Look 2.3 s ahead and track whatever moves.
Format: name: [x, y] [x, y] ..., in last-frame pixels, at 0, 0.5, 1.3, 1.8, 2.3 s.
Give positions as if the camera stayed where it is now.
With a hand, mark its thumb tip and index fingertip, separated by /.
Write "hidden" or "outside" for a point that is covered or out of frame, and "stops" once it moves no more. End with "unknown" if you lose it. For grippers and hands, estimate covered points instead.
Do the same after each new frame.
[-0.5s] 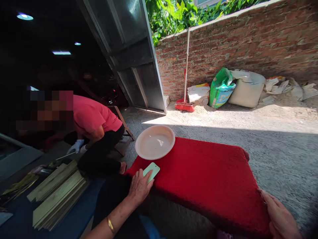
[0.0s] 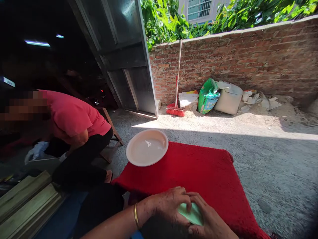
light green scrub brush: [191, 213] [231, 170] [207, 152] [218, 150] [198, 146]
left hand: [189, 228]/[190, 214] [166, 208]/[173, 183] [165, 192]/[172, 186] stops
right hand: [186, 232]/[180, 206] [224, 169]/[231, 169] [199, 154]/[206, 153] [211, 148]/[218, 149] [194, 150]/[198, 147]

